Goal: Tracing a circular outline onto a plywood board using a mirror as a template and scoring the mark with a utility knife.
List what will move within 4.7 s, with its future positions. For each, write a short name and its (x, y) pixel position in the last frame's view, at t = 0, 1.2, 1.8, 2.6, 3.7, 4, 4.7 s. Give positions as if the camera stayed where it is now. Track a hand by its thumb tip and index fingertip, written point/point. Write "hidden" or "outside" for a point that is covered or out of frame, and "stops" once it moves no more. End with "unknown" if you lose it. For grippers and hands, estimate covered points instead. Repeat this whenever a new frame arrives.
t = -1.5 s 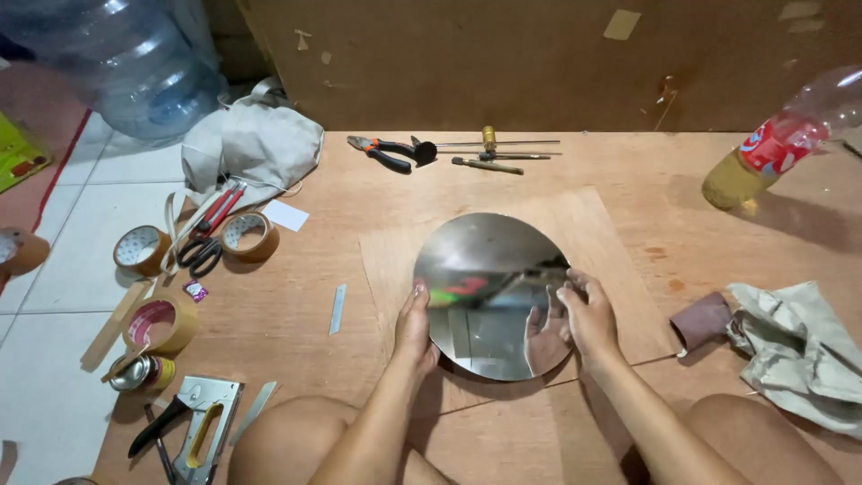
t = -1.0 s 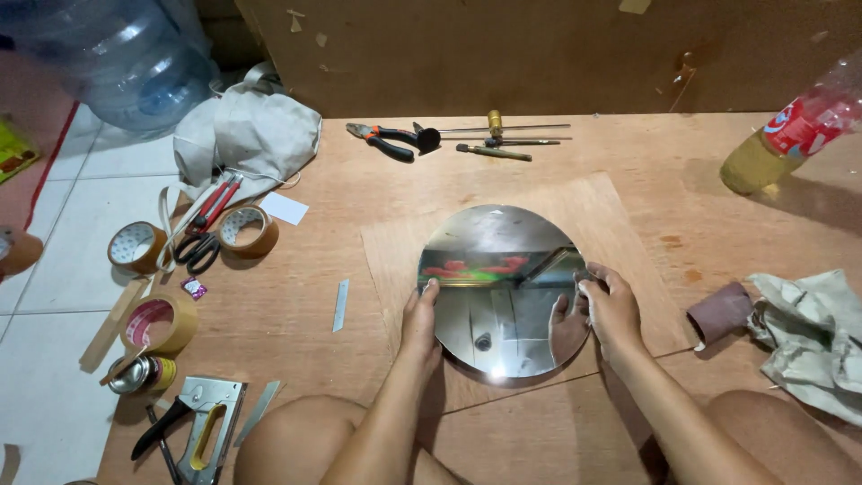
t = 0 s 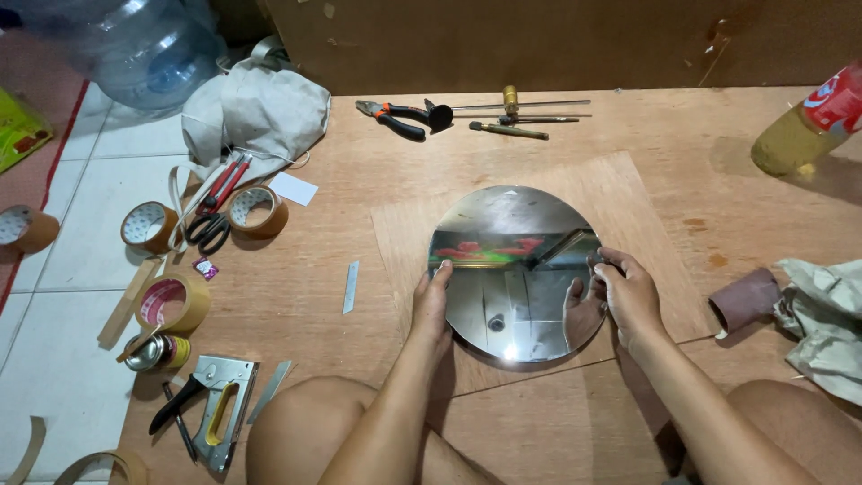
round mirror: (517, 275) (521, 275) (521, 274) (522, 272) (518, 264) (503, 264) (516, 259)
left hand: (451, 259)/(451, 261) (453, 261)/(453, 264) (452, 261)/(452, 264) (453, 259)/(452, 265) (424, 258)/(443, 261) (412, 268)/(418, 258) (442, 281)/(429, 270)

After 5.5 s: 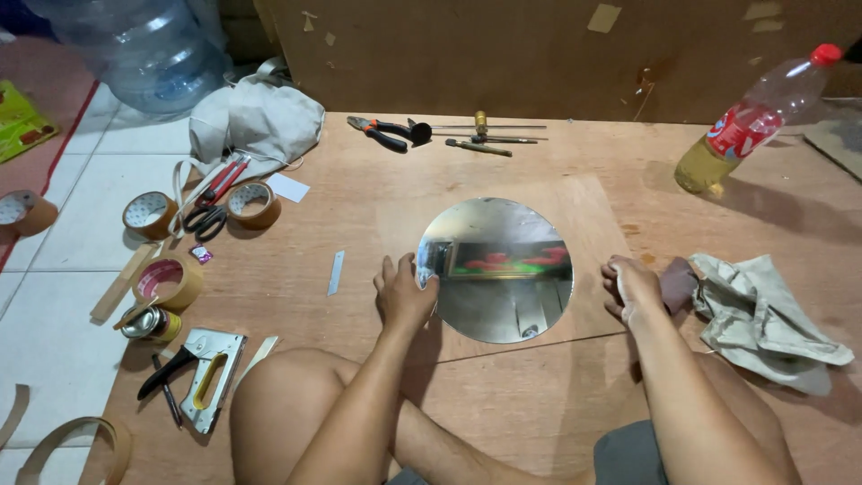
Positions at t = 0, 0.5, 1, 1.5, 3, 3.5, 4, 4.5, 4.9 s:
round mirror: (494, 269) (522, 272) (554, 268) (546, 266) stops
thin plywood sheet: (501, 271) (540, 273) (555, 268) (520, 256) stops
left hand: (437, 278)/(411, 256) (466, 293)/(452, 272) (467, 290)/(466, 268) (431, 264)/(472, 233) (190, 441)/(164, 449) (116, 468)/(127, 476) (145, 459)/(141, 467) (148, 463)/(138, 460) (148, 470)/(121, 454)
right hand: (610, 261)/(614, 257) (617, 270)/(630, 269) (620, 273)/(634, 261) (511, 276)/(501, 264) (123, 459)/(136, 450) (140, 428)/(147, 419) (144, 429)/(149, 430) (137, 432)/(138, 439) (106, 447)/(131, 448)

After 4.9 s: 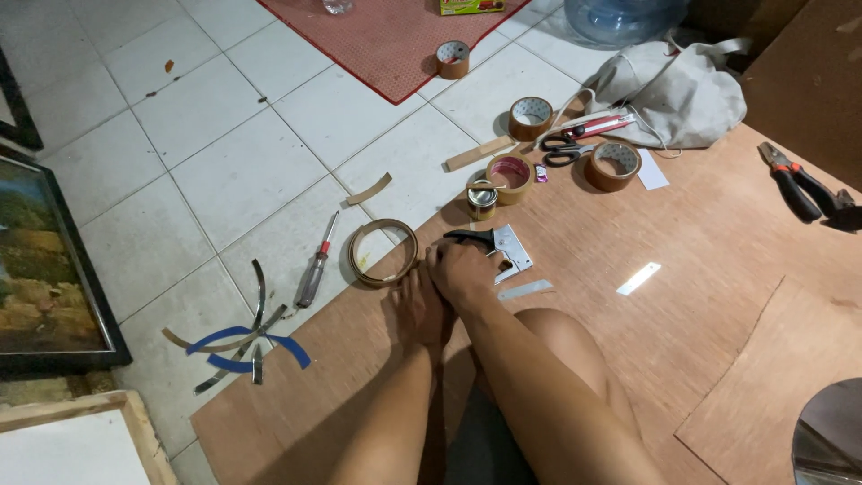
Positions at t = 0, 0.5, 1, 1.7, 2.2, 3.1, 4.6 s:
black pencil: hidden hidden (457, 238) (455, 256) (690, 342) outside outside
thin plywood sheet: (787, 391) (787, 391) (787, 391) (787, 391) (787, 391) (787, 391) outside
left hand: (429, 283)/(425, 259) (443, 296)/(433, 270) (435, 287)/(431, 274) (456, 279)/(442, 272) (471, 231)/(497, 255) (837, 328)/(796, 293) (839, 437)/outside
right hand: (434, 251)/(435, 262) (433, 253)/(437, 262) (434, 252)/(438, 260) (452, 229)/(445, 243) (673, 368)/(685, 326) outside outside

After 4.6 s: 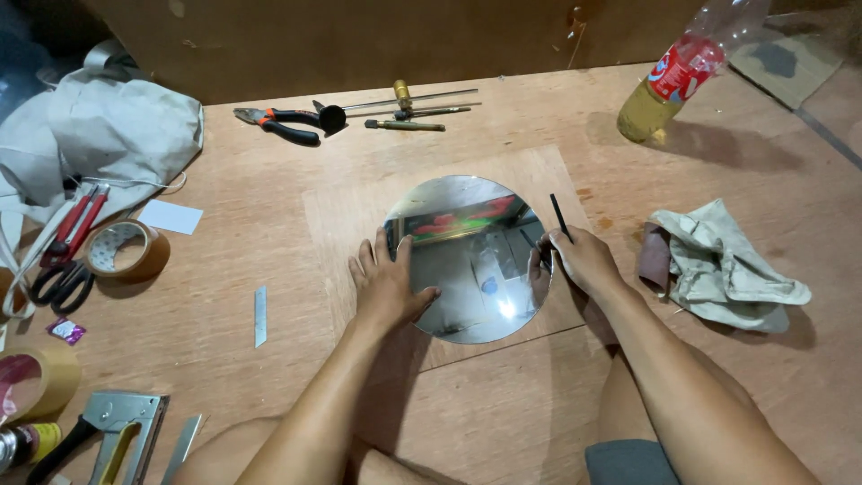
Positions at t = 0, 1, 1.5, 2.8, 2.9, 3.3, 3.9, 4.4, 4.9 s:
round mirror: (467, 259) (464, 262) (473, 260) (492, 254) stops
black pencil: (562, 224) (585, 218) (612, 231) (424, 178) (420, 182) (422, 186) (481, 150) (438, 175) (542, 159)
thin plywood sheet: (455, 259) (479, 252) stops
left hand: (434, 292)/(407, 239) (454, 301)/(434, 245) (393, 249)/(347, 230) (474, 315)/(455, 259) (473, 315)/(454, 262) (473, 313)/(455, 259) stops
right hand: (550, 234)/(547, 240) (571, 219)/(552, 232) (592, 226)/(586, 221) (413, 194)/(425, 201) (408, 200)/(422, 205) (416, 201)/(419, 199) (468, 163)/(478, 168) (429, 182)/(436, 183) (530, 165)/(539, 173)

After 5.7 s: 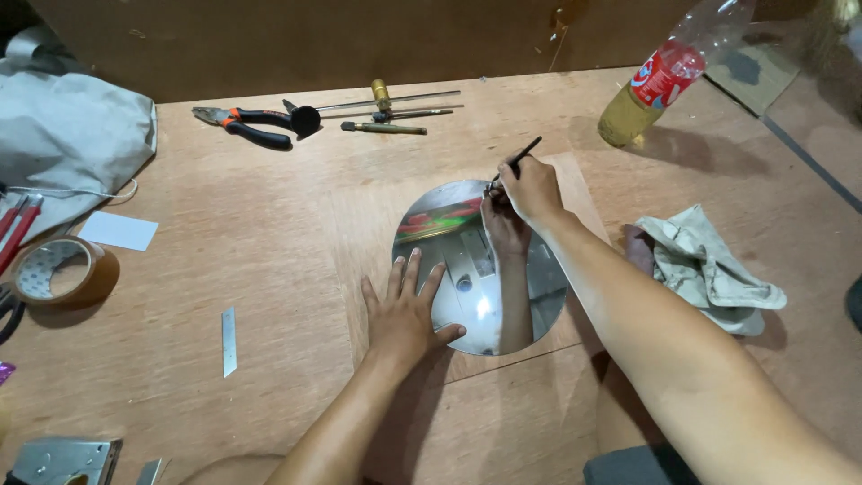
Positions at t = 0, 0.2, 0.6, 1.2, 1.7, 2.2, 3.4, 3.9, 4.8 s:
black pencil: (513, 162) (552, 180) (595, 244) (590, 250) (576, 244) (571, 251) (567, 247) (583, 211) (437, 175)
left hand: (462, 325)/(441, 266) (463, 324)/(441, 264) (455, 325)/(437, 265) (459, 327)/(438, 264) (440, 304)/(403, 246) (438, 307)/(400, 245) (436, 302)/(400, 243) (453, 311)/(430, 248) (472, 329)/(455, 271)
right hand: (501, 169)/(508, 174) (534, 185)/(537, 186) (579, 252)/(578, 250) (577, 256)/(579, 255) (570, 252)/(557, 238) (568, 245)/(560, 236) (566, 241)/(560, 234) (570, 206)/(556, 203) (424, 182)/(421, 185)

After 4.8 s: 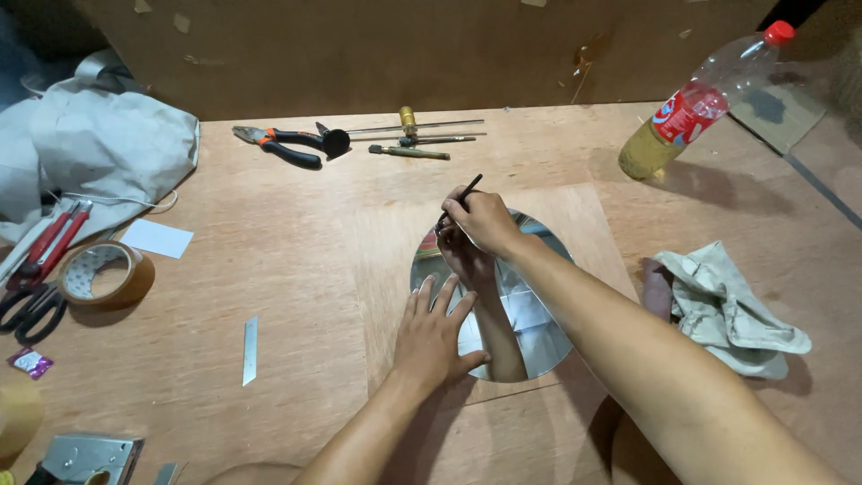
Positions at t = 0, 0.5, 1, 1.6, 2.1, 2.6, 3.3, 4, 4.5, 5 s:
black pencil: (459, 199) (534, 190) (619, 281) (616, 299) (612, 314) (594, 341) (525, 373) (550, 365) (534, 380) (514, 373)
left hand: (488, 356)/(473, 295) (488, 355)/(471, 297) (489, 358)/(471, 297) (487, 357)/(474, 295) (489, 357)/(473, 295) (489, 357)/(475, 296) (484, 355)/(472, 295) (483, 353)/(472, 294) (450, 335)/(449, 334) (442, 331)/(442, 335)
right hand: (447, 206)/(443, 209) (520, 196)/(519, 205) (596, 282)/(593, 285) (596, 306)/(592, 306) (594, 319)/(587, 316) (575, 348)/(570, 341) (511, 389)/(500, 385) (540, 383)/(535, 373) (516, 396)/(508, 390) (504, 388)/(495, 384)

